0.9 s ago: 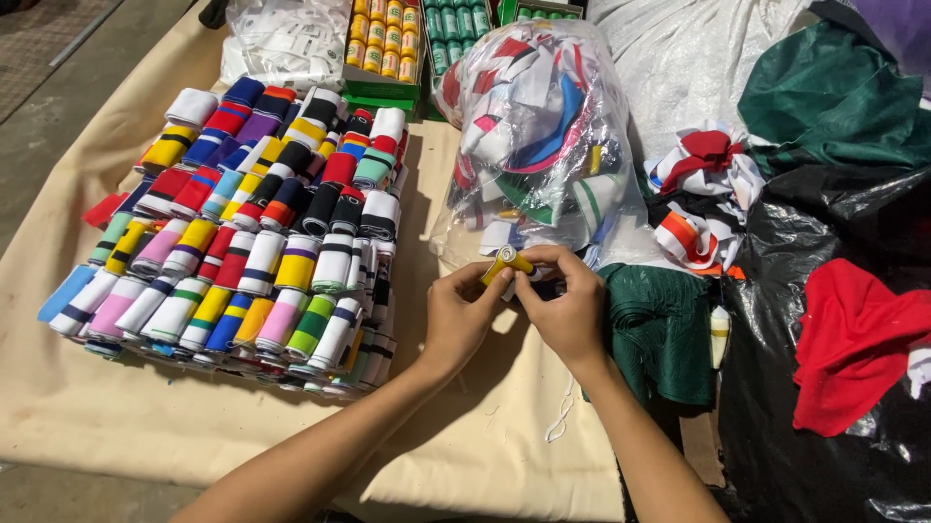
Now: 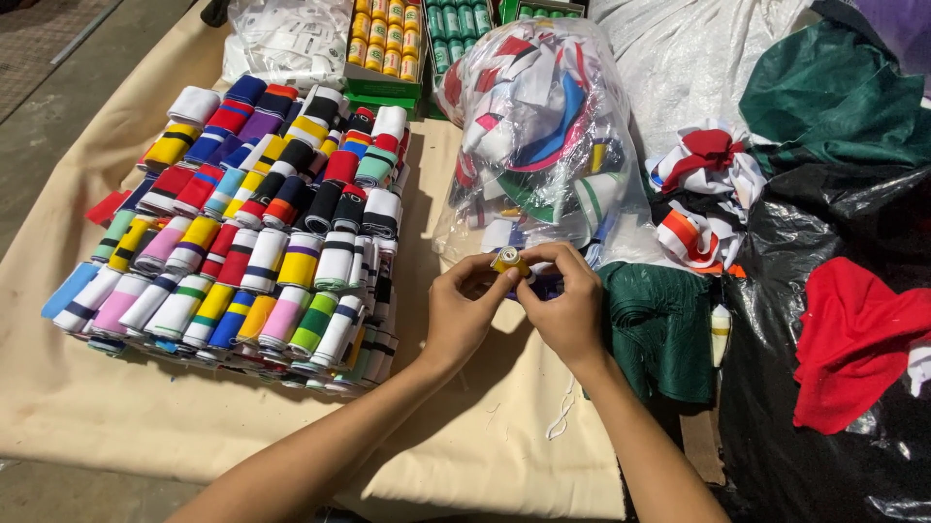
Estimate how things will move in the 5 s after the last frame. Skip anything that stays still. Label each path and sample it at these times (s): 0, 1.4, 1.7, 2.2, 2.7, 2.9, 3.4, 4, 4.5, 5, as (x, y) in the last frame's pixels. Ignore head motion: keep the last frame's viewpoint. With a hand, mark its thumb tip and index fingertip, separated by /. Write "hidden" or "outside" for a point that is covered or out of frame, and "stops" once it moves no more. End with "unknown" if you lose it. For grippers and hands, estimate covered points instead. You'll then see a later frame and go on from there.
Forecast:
yellow fabric roll with navy and white stripes: (508, 261) (509, 261) (508, 265) (500, 274) (507, 275) (495, 254) (371, 150) (325, 162) (316, 162) (315, 151)
left hand: (519, 275)/(508, 257) (507, 273)/(500, 256) (505, 279)/(504, 267) (495, 283)/(490, 279) (495, 291)/(485, 257) (478, 309)/(449, 243) (359, 230)/(342, 209) (323, 193)/(304, 167) (320, 198)/(302, 169) (315, 194)/(293, 158)
right hand: (514, 271)/(520, 257) (524, 267)/(528, 245) (528, 269)/(527, 248) (519, 273)/(519, 252) (524, 272)/(522, 253) (507, 244)/(506, 226) (363, 117)/(361, 110) (299, 137)/(293, 134) (287, 143)/(278, 138) (291, 139)/(284, 126)

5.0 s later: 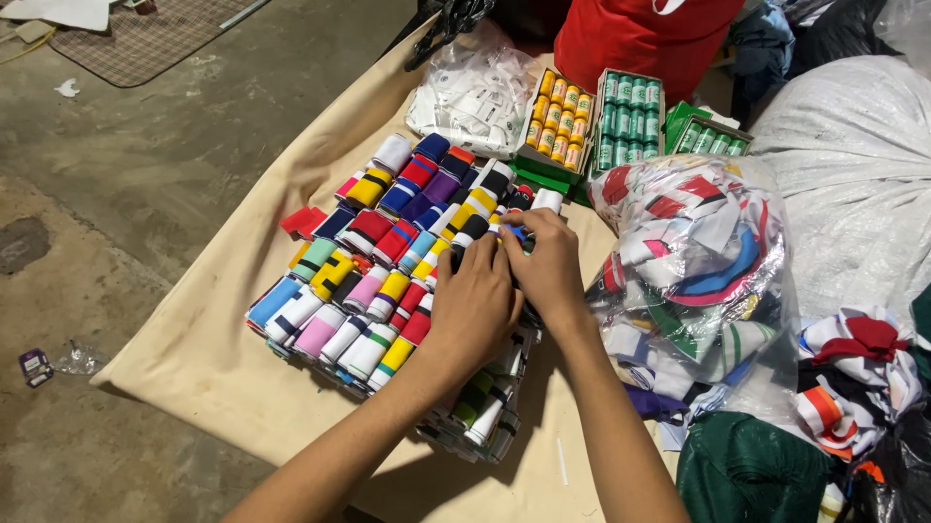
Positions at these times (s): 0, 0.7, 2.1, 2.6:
purple and white fabric strip: hidden hidden (659, 381) (685, 406)
left hand: (514, 288)/(500, 248) (564, 340)/(562, 289) (638, 384)/(641, 338) (665, 379)/(651, 384)
right hand: (504, 232)/(501, 220) (573, 303)/(566, 300) (648, 385)/(665, 367) (656, 394)/(679, 367)

